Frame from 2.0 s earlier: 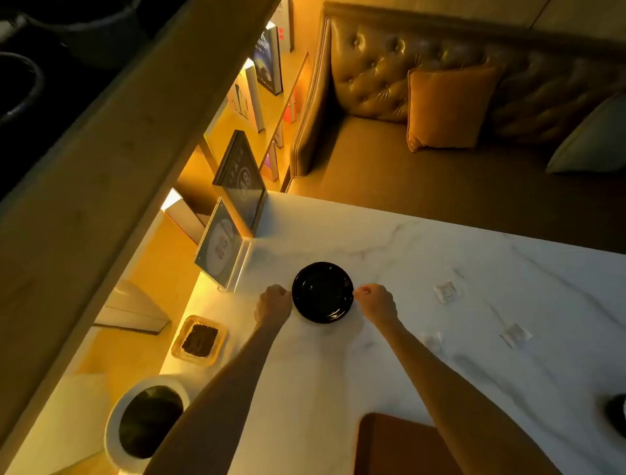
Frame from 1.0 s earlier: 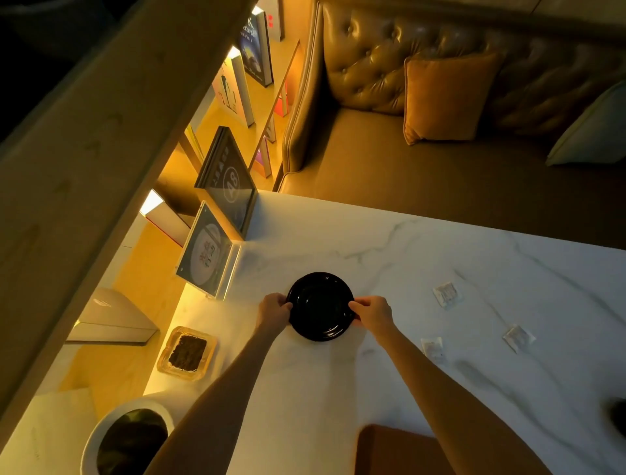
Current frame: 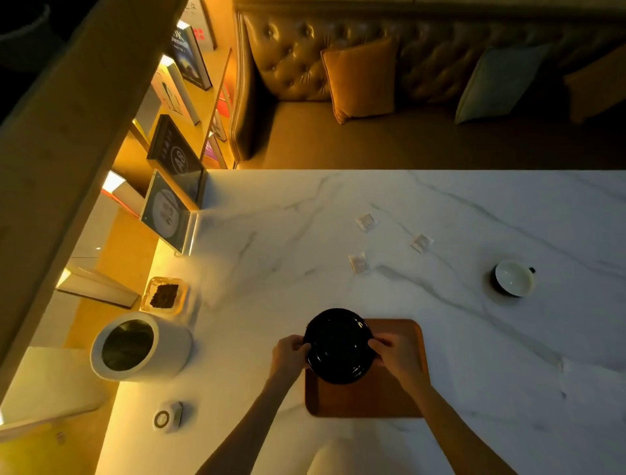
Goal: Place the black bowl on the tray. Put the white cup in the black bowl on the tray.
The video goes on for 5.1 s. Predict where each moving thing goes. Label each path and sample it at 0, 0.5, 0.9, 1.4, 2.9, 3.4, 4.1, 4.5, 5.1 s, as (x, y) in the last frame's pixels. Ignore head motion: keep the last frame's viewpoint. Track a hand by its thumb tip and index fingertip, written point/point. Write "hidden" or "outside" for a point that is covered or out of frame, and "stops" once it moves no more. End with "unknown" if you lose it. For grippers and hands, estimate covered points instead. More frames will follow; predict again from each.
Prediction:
black bowl: (338, 346) (343, 364) (339, 363) stops
left hand: (306, 345)/(309, 344) (312, 363)/(316, 365) (308, 364)/(309, 368) (307, 365)/(309, 364) (307, 364)/(306, 365) (307, 360)/(294, 352) (332, 362)/(322, 337) (344, 351)/(333, 330) (479, 293)/(466, 288)
right hand: (371, 344)/(368, 342) (376, 365)/(374, 358) (370, 362)/(370, 356) (369, 365)/(369, 358) (369, 362)/(370, 361) (380, 351)/(384, 338) (397, 392)/(411, 364) (420, 369)/(426, 347) (551, 305)/(545, 305)

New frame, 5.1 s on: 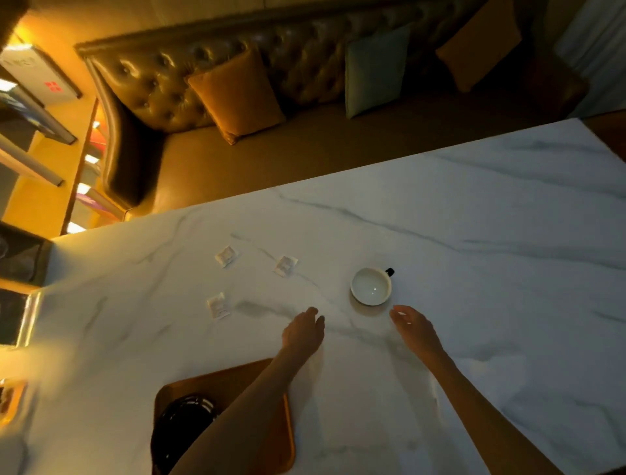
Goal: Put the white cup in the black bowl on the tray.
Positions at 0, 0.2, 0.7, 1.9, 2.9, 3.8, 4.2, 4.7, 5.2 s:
white cup with dark outside: (371, 286) (371, 286) (366, 291) (143, 464) (177, 443) stops
left hand: (320, 317)/(315, 311) (342, 294)/(332, 290) (363, 292)/(352, 288) (118, 469)/(127, 452) (153, 447)/(160, 432) stops
right hand: (391, 313)/(394, 312) (393, 286)/(395, 289) (377, 302)/(379, 282) (151, 464)/(158, 443) (190, 437)/(197, 420) stops

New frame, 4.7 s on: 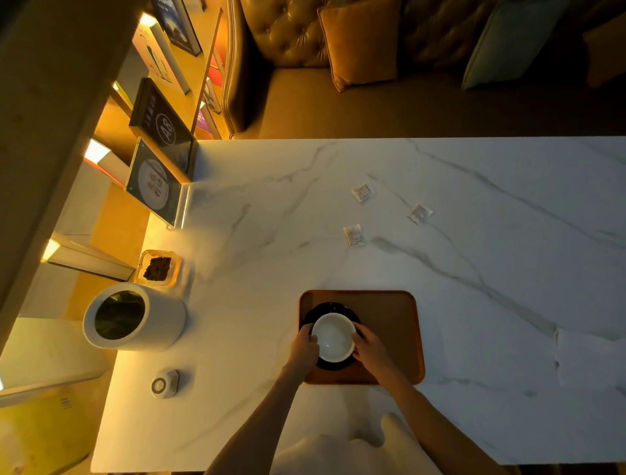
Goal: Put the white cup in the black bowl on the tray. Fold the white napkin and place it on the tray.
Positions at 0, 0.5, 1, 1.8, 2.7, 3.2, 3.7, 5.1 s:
white napkin: (592, 359) (592, 359) (592, 359) (592, 359) (592, 359) (592, 359) (577, 346) (385, 260)
left hand: (314, 336)/(312, 324) (315, 336)/(312, 325) (304, 328)/(304, 319) (367, 313)/(362, 315) (469, 296)/(463, 298) (562, 350)/(555, 356) (592, 336)/(571, 328) (419, 241)/(393, 169)
right hand: (350, 333)/(348, 324) (351, 333)/(349, 325) (391, 323)/(388, 318) (460, 336)/(458, 318) (576, 324)/(575, 332) (583, 356)/(586, 365) (577, 334)/(568, 330) (453, 102)/(442, 109)

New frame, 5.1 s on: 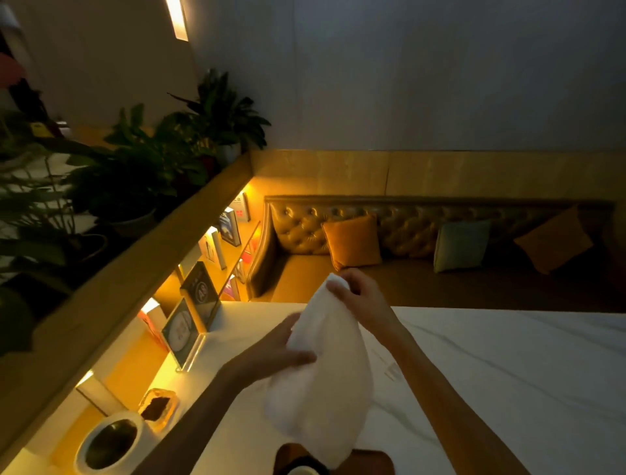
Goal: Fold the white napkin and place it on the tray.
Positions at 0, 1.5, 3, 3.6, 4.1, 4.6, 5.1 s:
white napkin: (323, 377) (403, 243) (382, 298) (363, 327) (376, 295) (351, 304) (380, 267)
left hand: (325, 351)/(317, 312) (407, 159)/(426, 159) (354, 253)/(369, 258) (351, 306)/(349, 293) (347, 265)/(368, 257) (332, 274)/(352, 280) (337, 229)/(355, 210)
right hand: (329, 282)/(330, 285) (418, 173)/(408, 154) (394, 220)/(388, 216) (397, 303)/(385, 306) (420, 264)/(417, 236) (377, 306)/(367, 278) (425, 236)/(406, 217)

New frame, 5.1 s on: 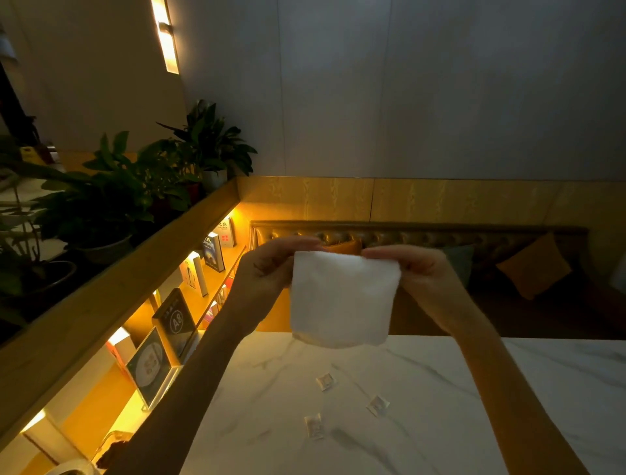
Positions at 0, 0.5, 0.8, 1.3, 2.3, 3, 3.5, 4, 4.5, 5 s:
white napkin: (343, 298) (358, 246) (351, 249) (339, 269) (333, 315) (338, 301) (326, 296) (334, 282) (339, 305) (349, 303)
left hand: (297, 259)/(313, 240) (306, 207)/(320, 199) (297, 210)/(321, 200) (305, 237)/(304, 217) (300, 285)/(322, 293) (323, 310)/(319, 280) (308, 299)/(301, 276) (317, 290)/(305, 262) (323, 320)/(319, 279) (308, 300)/(326, 289)
right hand: (384, 267)/(364, 248) (401, 202)/(400, 199) (396, 216)/(389, 212) (370, 236)/(363, 235) (353, 294)/(344, 288) (359, 289)/(356, 275) (352, 317)/(354, 297) (377, 289)/(381, 270) (360, 305)/(358, 289) (375, 298)/(377, 287)

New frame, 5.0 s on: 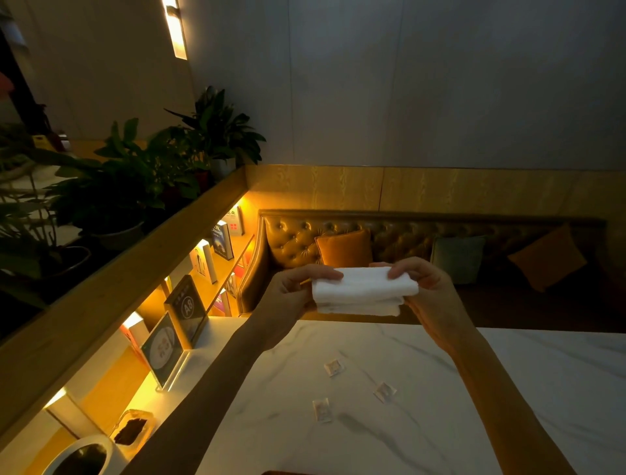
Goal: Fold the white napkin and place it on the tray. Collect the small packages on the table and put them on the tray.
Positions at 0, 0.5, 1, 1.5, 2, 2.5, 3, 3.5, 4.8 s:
white napkin: (362, 290) (358, 314) (352, 356) (352, 449) outside outside stops
left hand: (321, 287)/(339, 275) (319, 303)/(332, 302) (321, 345)/(323, 332) (335, 444)/(326, 432) outside outside outside outside (336, 466)/(332, 445)
right hand: (388, 285)/(391, 274) (385, 318)/(384, 314) (388, 357)/(379, 335) (370, 441)/(368, 425) outside outside outside outside (387, 474)/(391, 463)

